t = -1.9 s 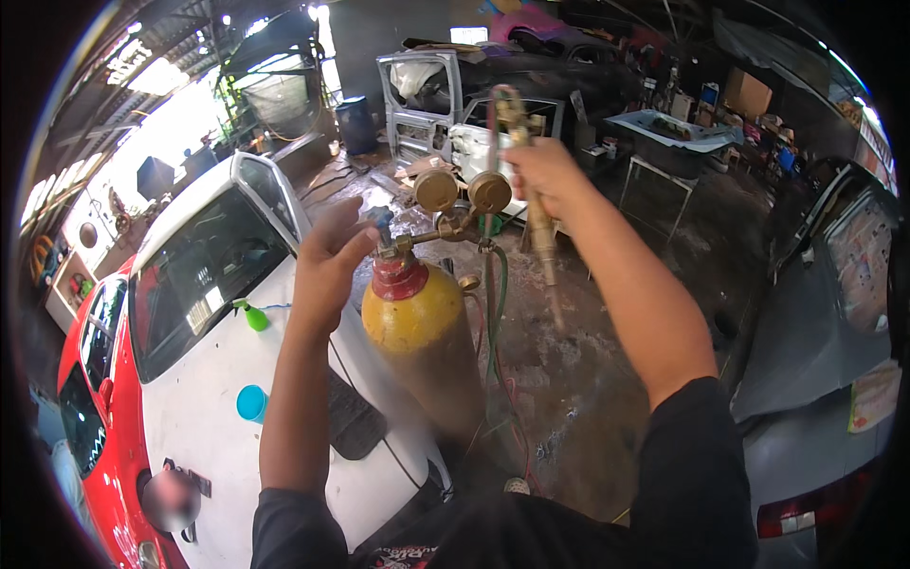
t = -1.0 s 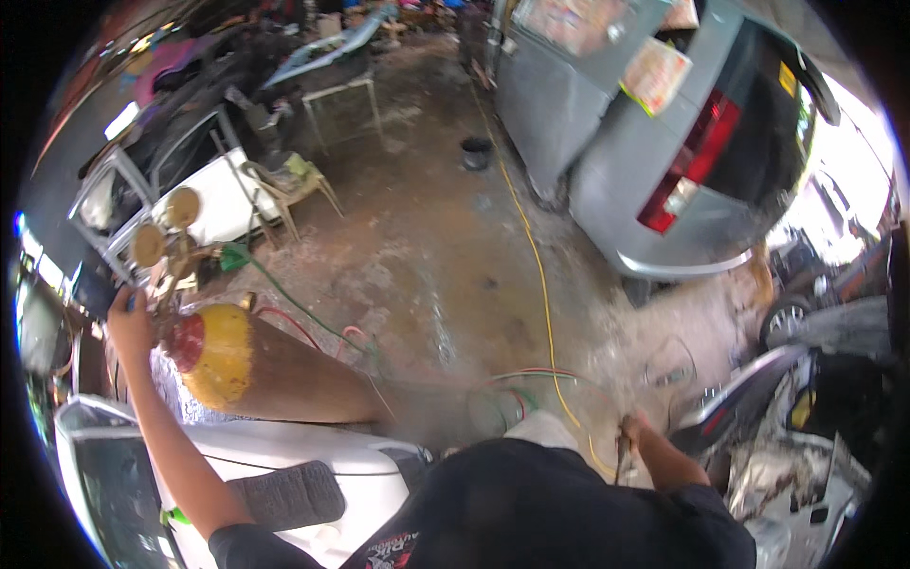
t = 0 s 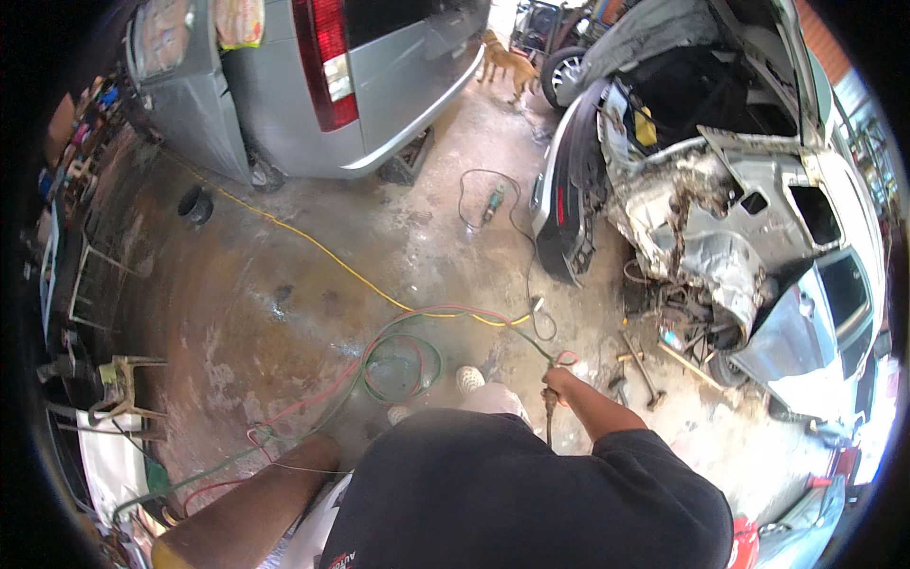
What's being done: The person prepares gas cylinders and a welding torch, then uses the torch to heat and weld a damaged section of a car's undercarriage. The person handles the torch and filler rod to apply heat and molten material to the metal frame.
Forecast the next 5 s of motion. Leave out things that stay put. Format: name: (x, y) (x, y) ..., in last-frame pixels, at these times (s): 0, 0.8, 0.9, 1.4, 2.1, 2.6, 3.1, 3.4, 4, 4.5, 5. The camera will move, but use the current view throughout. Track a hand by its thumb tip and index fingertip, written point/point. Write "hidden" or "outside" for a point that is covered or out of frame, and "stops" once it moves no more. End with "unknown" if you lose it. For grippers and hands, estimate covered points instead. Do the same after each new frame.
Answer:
brass welding torch with hoses: (550, 403) (452, 351) (457, 330) (604, 215) (455, 133) (594, 103) (646, 170) (638, 165) hidden hidden hidden
rusty locking pliers: hidden hidden hidden (612, 118) (612, 118) (612, 118) (612, 118) (611, 116) (604, 128) (403, 175) (221, 376)
left hand: (149, 567)/(139, 567) (183, 470)/(147, 445) (316, 404)/(280, 355) (566, 116)/(558, 160) (348, 89)/(361, 93) (370, 105)/(367, 119) (356, 170)/(346, 180) (350, 160)/(335, 172) (413, 247)/(393, 265) (392, 251)/(351, 230) (257, 376)/(246, 392)
right hand: (540, 380)/(544, 377) (481, 326)/(468, 332) (475, 302)/(459, 312) (580, 268)/(582, 229) (517, 151)/(499, 149) (579, 117)/(579, 124) (632, 167)/(632, 175) (611, 144)/(630, 148) (608, 140)/(606, 139) (416, 180)/(416, 181) (183, 119)/(144, 134)

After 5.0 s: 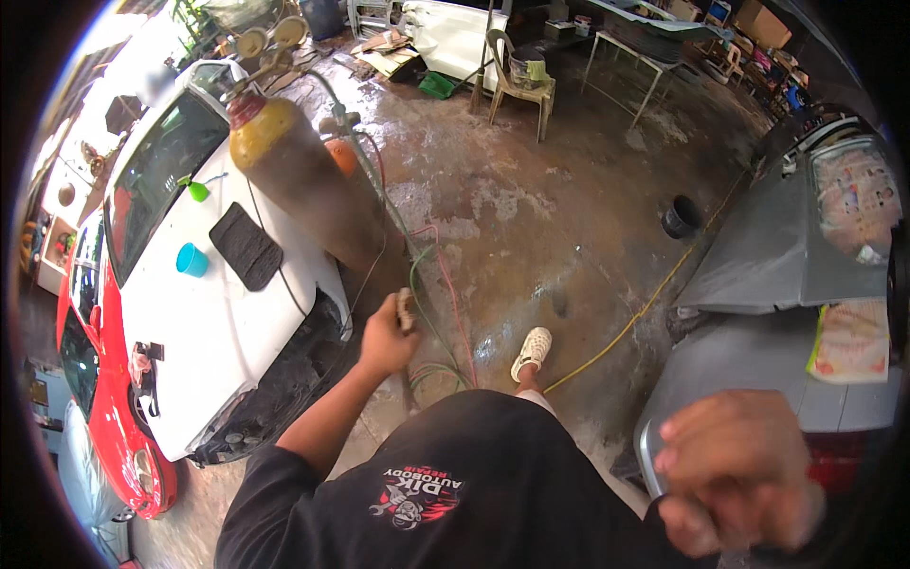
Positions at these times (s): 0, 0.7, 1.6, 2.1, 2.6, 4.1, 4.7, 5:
rusty locking pliers: (405, 310) (439, 131) (392, 22) (353, 35) (304, 45) (299, 126) (309, 120) (308, 120)
left hand: (417, 329)/(407, 307) (450, 160)/(430, 149) (376, 19)/(375, 22) (332, 36)/(343, 40) (288, 68)/(296, 63) (317, 128)/(307, 142) (319, 144)/(308, 148) (317, 144)/(309, 147)
right hand: (642, 505)/(660, 451) (518, 131)/(484, 79) (422, 34)/(418, 48) (363, 67)/(350, 72) (330, 78)/(335, 85) (315, 134)/(300, 142) (329, 134)/(307, 140) (337, 133)/(311, 140)

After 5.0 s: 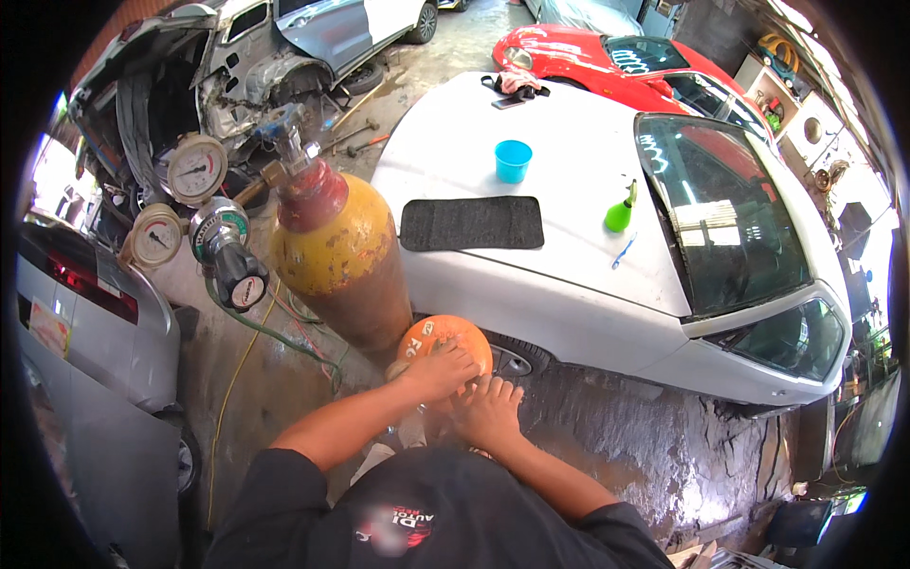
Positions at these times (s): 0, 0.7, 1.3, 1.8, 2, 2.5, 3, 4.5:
rusty locking pliers: (466, 384) (471, 400) (496, 346) (501, 343) (500, 337) (480, 317) (463, 363) (511, 230)
left hand: (463, 380)/(473, 370) (468, 378)/(477, 367) (483, 349)/(481, 332) (493, 344)/(489, 332) (491, 340)/(485, 327) (473, 326)/(456, 307) (358, 443)/(341, 428) (355, 514)/(330, 500)
right hand: (461, 418)/(486, 381) (477, 418)/(492, 382) (512, 355)/(497, 328) (516, 349)/(504, 325) (510, 343)/(500, 321) (500, 307)/(464, 290) (501, 398)/(503, 361) (519, 294)/(525, 283)

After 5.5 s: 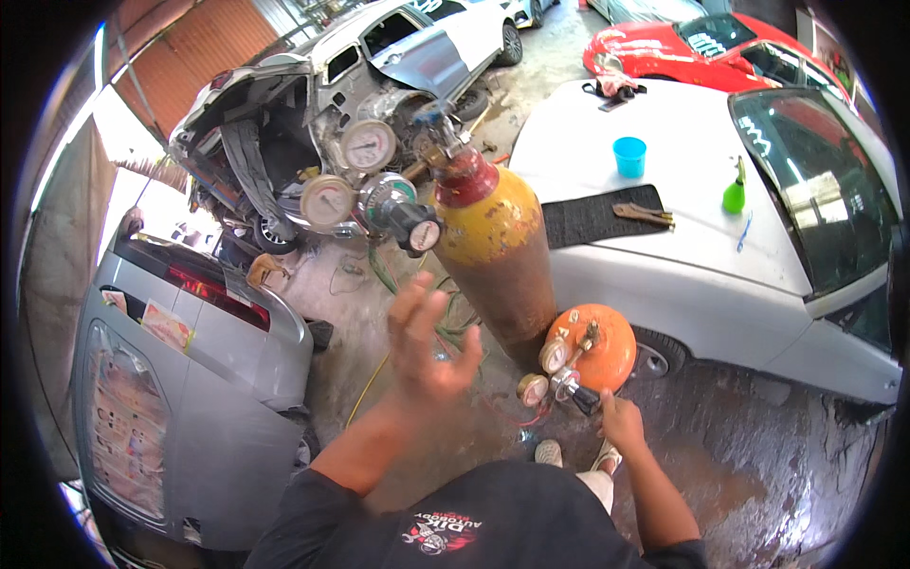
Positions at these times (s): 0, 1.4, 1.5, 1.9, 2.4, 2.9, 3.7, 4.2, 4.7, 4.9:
black Harris oxygen regulator knob: (415, 229) hidden hidden (413, 237) (421, 235) (436, 217) (424, 232) (421, 230) (418, 229) (449, 228)
left hand: (472, 330)/(440, 287) (447, 169)/(417, 125) (430, 187)/(393, 149) (449, 158)/(431, 130) (431, 190)/(419, 170) (468, 211)/(461, 179) (463, 224)/(441, 193) (475, 242)/(477, 222) (447, 209)/(426, 190) (462, 237)/(466, 225)

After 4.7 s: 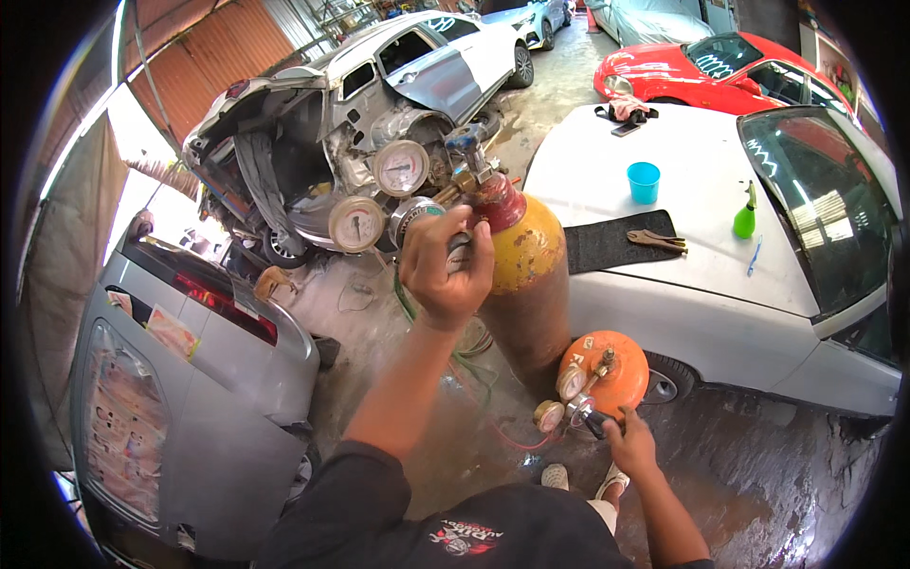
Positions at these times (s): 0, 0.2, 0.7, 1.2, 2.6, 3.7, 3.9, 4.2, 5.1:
black Harris oxygen regulator knob: (459, 249) (488, 249) (468, 257) (458, 271) (441, 224) (459, 260) (484, 255) (478, 253) (459, 246)
left hand: (488, 231)/(470, 211) (500, 259)/(504, 247) (495, 231)/(473, 208) (500, 272)/(505, 253) (462, 265)/(466, 249) (485, 242)/(478, 221) (496, 253)/(507, 238) (483, 268)/(506, 257) outside
right hand: (607, 424)/(616, 418) (603, 425)/(616, 412) (592, 428)/(614, 404) (601, 439)/(615, 409) (606, 404)/(588, 434) (598, 447)/(606, 414) (605, 445)/(615, 411) (614, 453)/(636, 413) (629, 517)/(638, 494)

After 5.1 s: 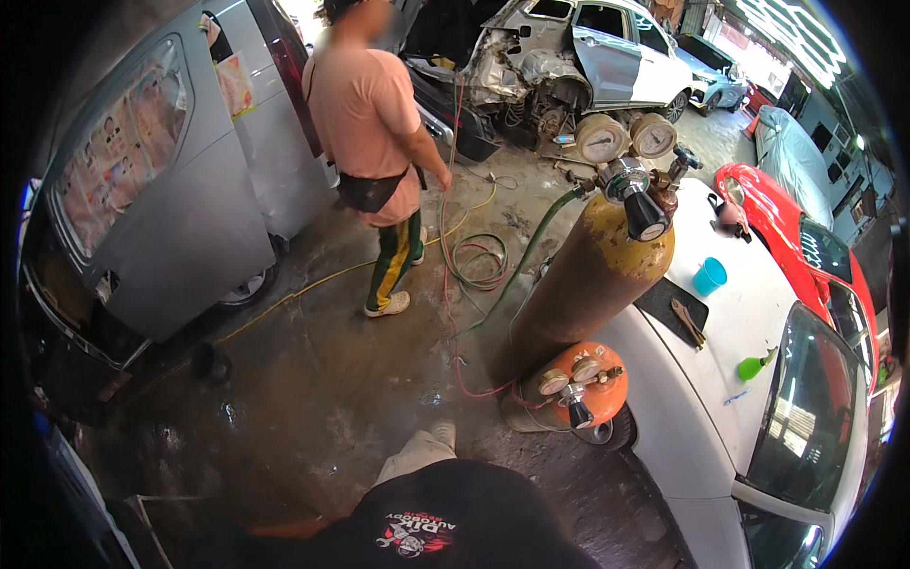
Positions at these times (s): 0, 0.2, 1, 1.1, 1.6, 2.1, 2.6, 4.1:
rusty locking pliers: (687, 321) (687, 321) (687, 321) (687, 321) (687, 321) (687, 321) (687, 321) (676, 349)
left hand: (349, 504)/(344, 501) (341, 496)/(337, 494) (285, 405)/(285, 408) (292, 393)/(293, 396) (303, 309)/(302, 314) (362, 212)/(362, 215) (423, 183)/(425, 187) (476, 146)/(473, 150)
right hand: (525, 509)/(539, 495) (515, 516)/(527, 504) (444, 513)/(442, 506) (436, 487)/(433, 482) (434, 362)/(429, 361) (418, 313)/(413, 314) (508, 258)/(508, 261) (681, 342)/(676, 360)

